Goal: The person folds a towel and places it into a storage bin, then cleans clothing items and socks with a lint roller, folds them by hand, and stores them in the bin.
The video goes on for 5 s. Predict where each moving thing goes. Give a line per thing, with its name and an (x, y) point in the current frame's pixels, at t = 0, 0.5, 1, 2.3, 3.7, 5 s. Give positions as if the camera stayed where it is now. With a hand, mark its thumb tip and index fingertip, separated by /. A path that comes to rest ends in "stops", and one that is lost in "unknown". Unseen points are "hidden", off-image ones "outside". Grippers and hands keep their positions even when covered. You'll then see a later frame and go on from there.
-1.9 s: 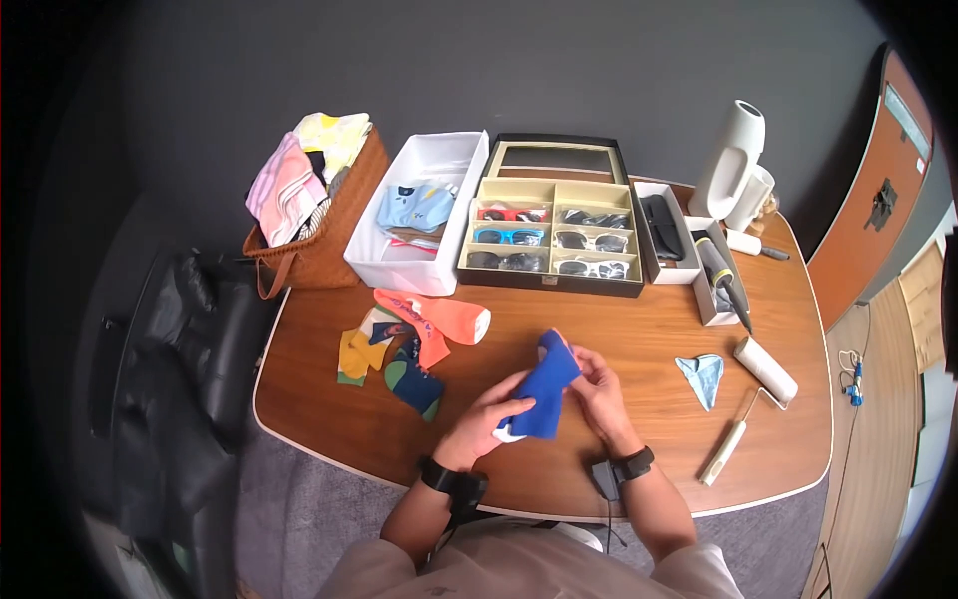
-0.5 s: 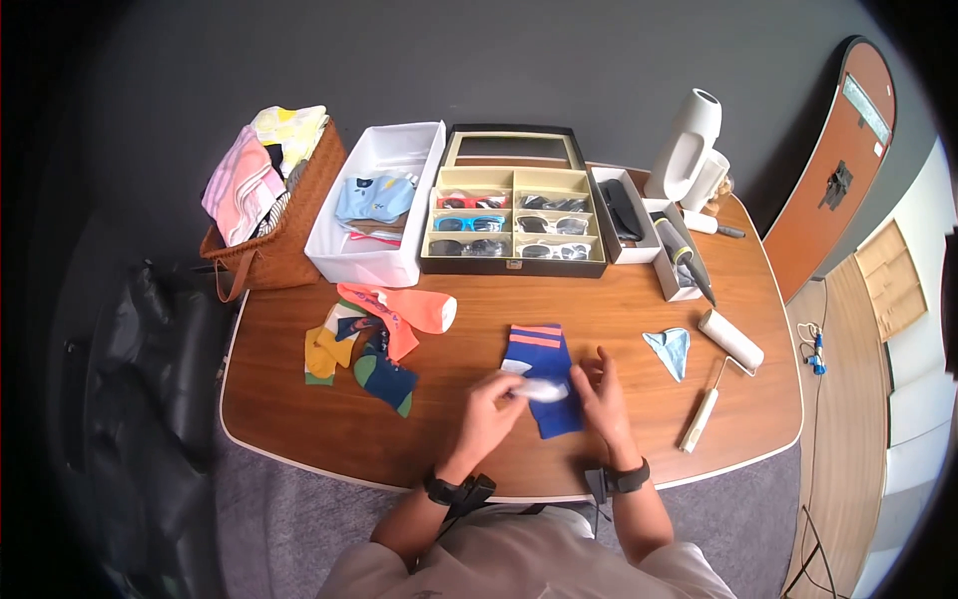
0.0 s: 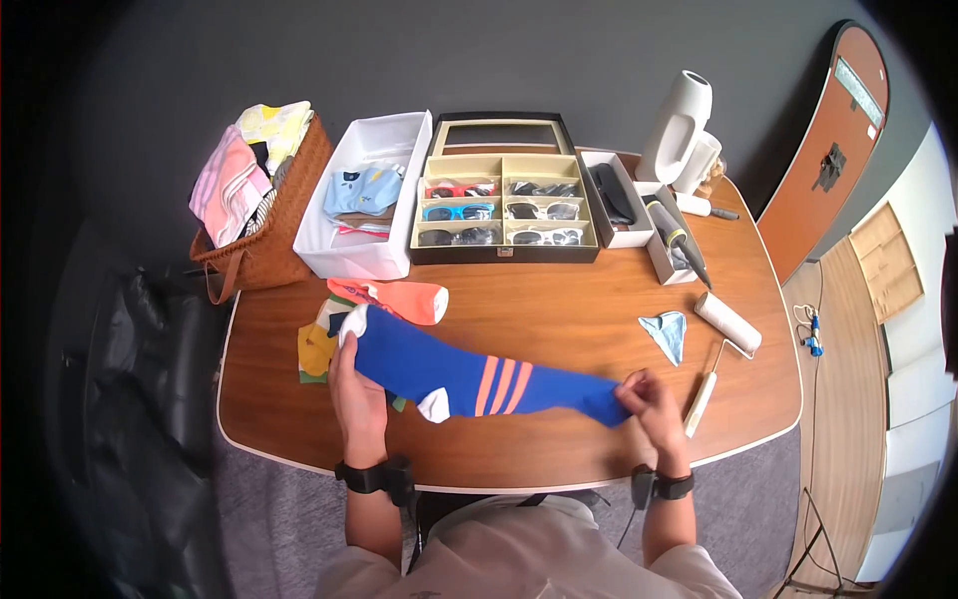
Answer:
blue sock with coral stripes: (486, 383) (532, 401) (540, 403) stops
large white lint roller: (728, 322) (728, 322) (727, 323) (459, 373) (567, 418) (659, 419)
left hand: (348, 337)/(357, 318) (430, 372)/(423, 366) (522, 434)/(505, 385) (565, 474)/(556, 426) (513, 426)/(512, 385) (497, 420)/(478, 383)
right hand: (617, 390)/(626, 387) (665, 385)/(676, 369) (708, 397)/(721, 389) (563, 444)/(553, 407) (613, 404)/(622, 409) (738, 393)/(732, 413)

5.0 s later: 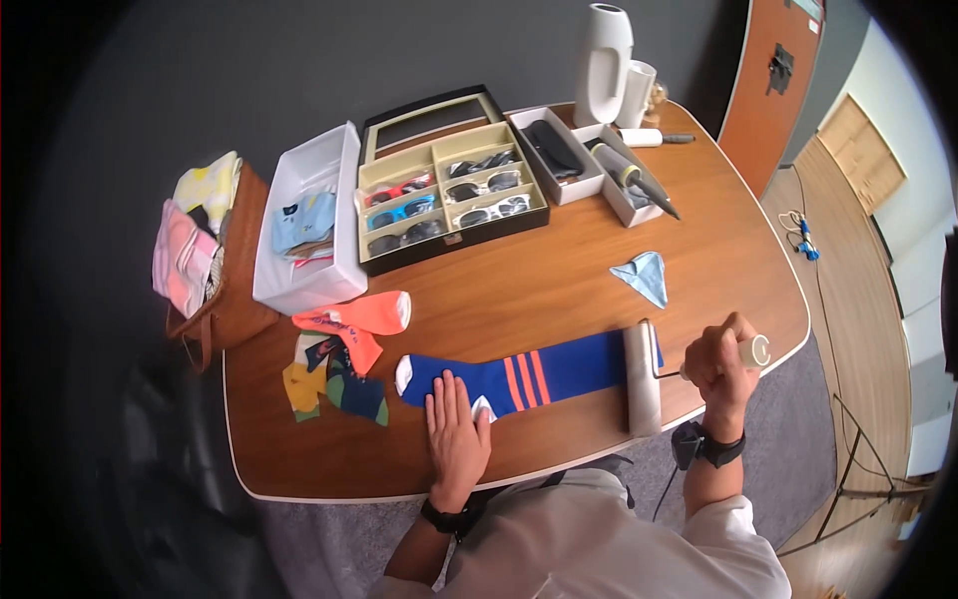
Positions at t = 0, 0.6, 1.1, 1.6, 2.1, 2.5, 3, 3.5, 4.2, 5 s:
large white lint roller: (642, 379) (511, 381) (608, 351) (631, 348) (492, 398) (561, 367) (649, 345) (730, 315) (689, 278) (689, 280)
right hand: (725, 332)/(726, 355) (493, 335)/(519, 361) (642, 288)/(662, 320) (651, 269)/(670, 300) (503, 324)/(528, 350) (619, 294)/(641, 323) (756, 264)/(753, 295) (846, 342)/(830, 351) (779, 332)/(773, 337) (696, 349)/(708, 339)

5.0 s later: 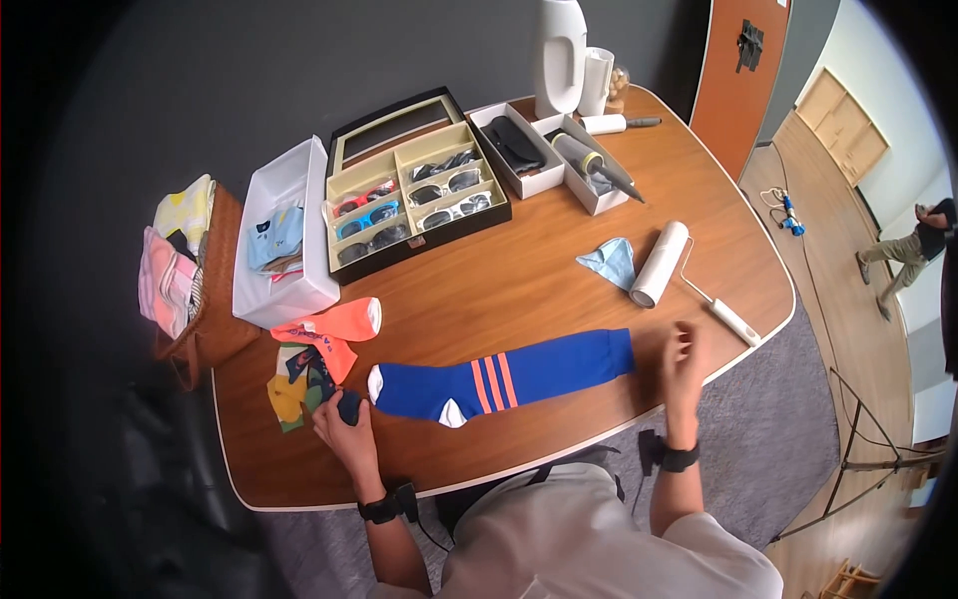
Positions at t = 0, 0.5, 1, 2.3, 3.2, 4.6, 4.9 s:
blue sock with coral stripes: (495, 382) (493, 382) (588, 362) (554, 370) (526, 382) (268, 264) (299, 281)
left hand: (361, 405)/(339, 394) (377, 386)/(365, 390) (574, 367)/(539, 325) (538, 409)/(504, 360) (533, 442)/(508, 389) (252, 269)/(259, 263) (292, 304)/(285, 298)
right hand: (670, 334)/(682, 323) (614, 341)/(626, 327) (643, 332)/(642, 332) (609, 354)/(629, 344) (543, 387)/(558, 361) (522, 342)/(517, 343) (522, 340)/(517, 341)

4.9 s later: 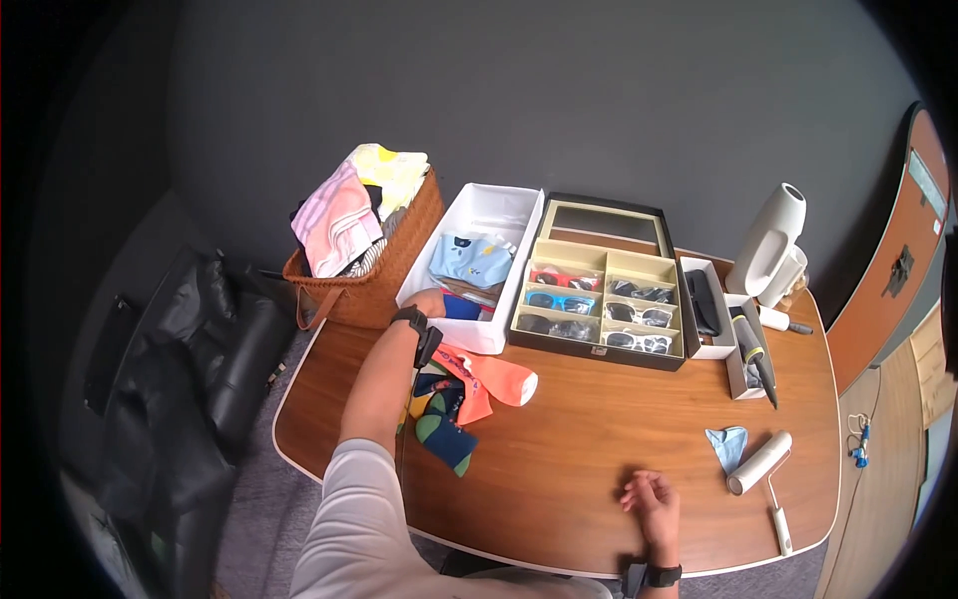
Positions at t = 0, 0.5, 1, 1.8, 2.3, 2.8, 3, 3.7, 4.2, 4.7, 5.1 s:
large white lint roller: (760, 463) (760, 463) (760, 463) (760, 463) (760, 463) (760, 463) (760, 463) (761, 462) (759, 478) (713, 492) (529, 492)
coral PATRONAGE sock: (482, 377) (482, 377) (484, 376) (478, 366) (550, 465) (623, 495) (621, 508) stops
left hand: (448, 325)/(441, 313) (466, 333)/(457, 327) (472, 389)/(470, 370) (509, 382)/(516, 378) (627, 537)/(644, 518) (564, 506)/(552, 455) (552, 522)/(539, 477) (533, 510)/(525, 476) (529, 509)/(509, 474) (505, 505)/(496, 474) (533, 503)/(518, 462)
right hand: (643, 478)/(636, 475) (644, 479)/(636, 476) (639, 477)/(630, 477) (642, 484)/(635, 482) (638, 536)/(658, 498) (724, 521)/(723, 524) (728, 522)/(730, 524) (787, 545)/(795, 535) (854, 469)/(847, 469) (778, 459)/(770, 489) (465, 515)/(488, 523)

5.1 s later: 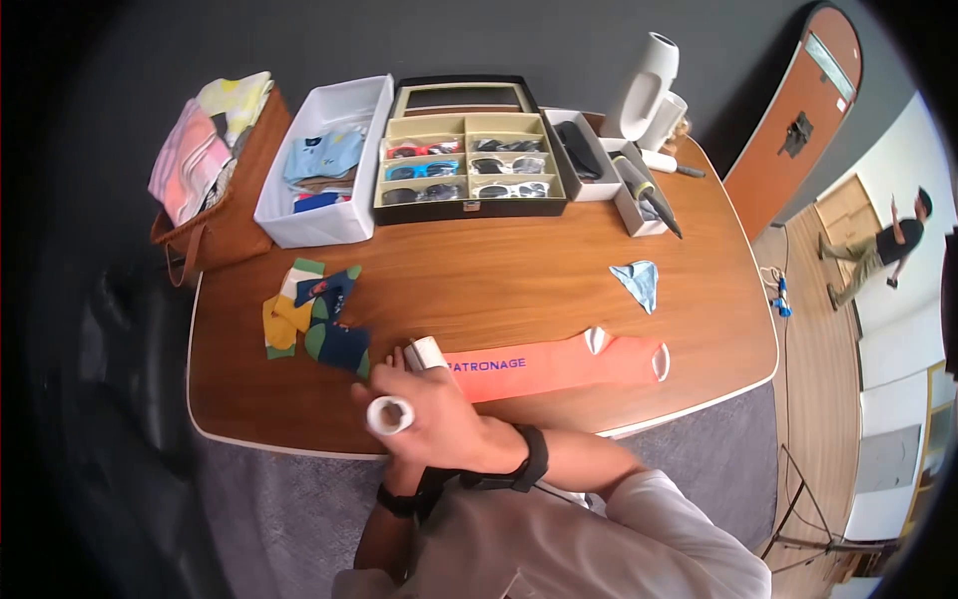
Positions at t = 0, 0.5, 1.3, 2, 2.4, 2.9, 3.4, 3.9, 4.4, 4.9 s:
large white lint roller: (427, 356) (522, 360) (633, 349) (670, 368) (682, 386) (719, 348) (708, 317) (703, 307) stops
coral PATRONAGE sock: (533, 368) (533, 368) (533, 368) (533, 368) (533, 368) (533, 368) (519, 382) (520, 382) (488, 375) (499, 355)
left hand: (445, 379)/(412, 337) (442, 390)/(419, 357) (429, 391)/(418, 357) (583, 408)/(581, 361) (579, 404)/(571, 356) (562, 403)/(545, 352) (411, 394)/(383, 371) (413, 390)/(389, 384) (383, 357)/(360, 339) (595, 367)/(595, 348)
right hand: (359, 399)/(388, 401) (413, 355)/(432, 357) (542, 328)/(551, 321) (744, 348)/(734, 378) (738, 352)/(732, 383) (824, 350)/(809, 365) (770, 380)/(764, 374) (766, 380)/(775, 400) (598, 384)/(615, 362) (583, 360)/(575, 366)

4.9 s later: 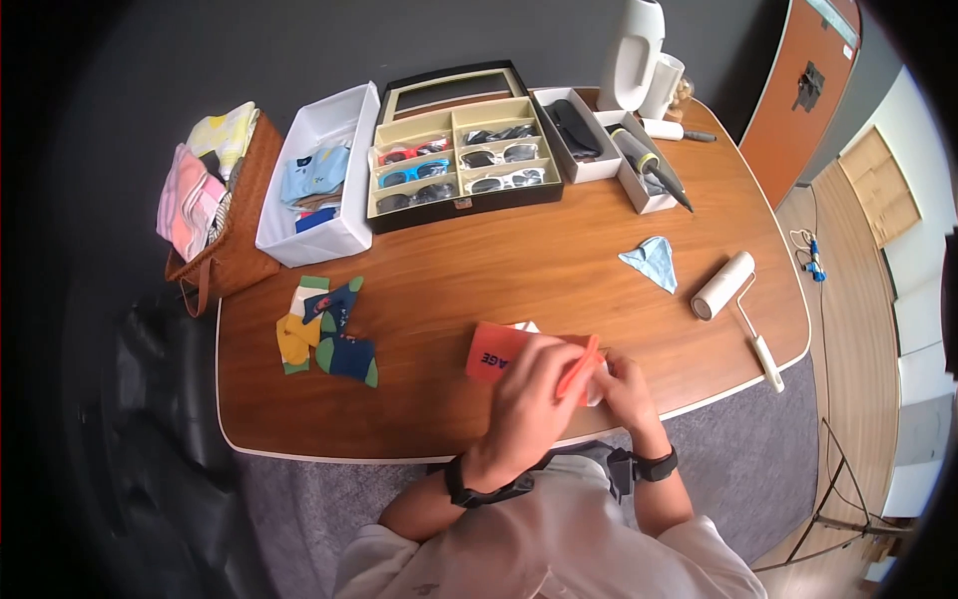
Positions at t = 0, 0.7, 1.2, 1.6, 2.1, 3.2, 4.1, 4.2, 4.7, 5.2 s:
coral PATRONAGE sock: (509, 352) (554, 366) (549, 365) (530, 372) (551, 417) (508, 364) (516, 357) (524, 364) (524, 371) (484, 356)
left hand: (585, 370)/(579, 351) (501, 358)/(485, 350) (540, 391)/(507, 330) (547, 407)/(509, 340) (540, 426)/(529, 408) (496, 357)/(456, 326) (513, 380)/(475, 317) (521, 385)/(501, 332) (538, 394)/(525, 344) (501, 361)/(480, 333)
right hand: (586, 356)/(581, 362) (613, 352)/(619, 350) (596, 354)/(617, 334) (580, 362)/(592, 358) (584, 331)/(591, 311) (557, 357)/(574, 339) (543, 378)/(548, 337) (541, 382)/(540, 335) (541, 357)/(541, 327) (508, 363)/(510, 335)

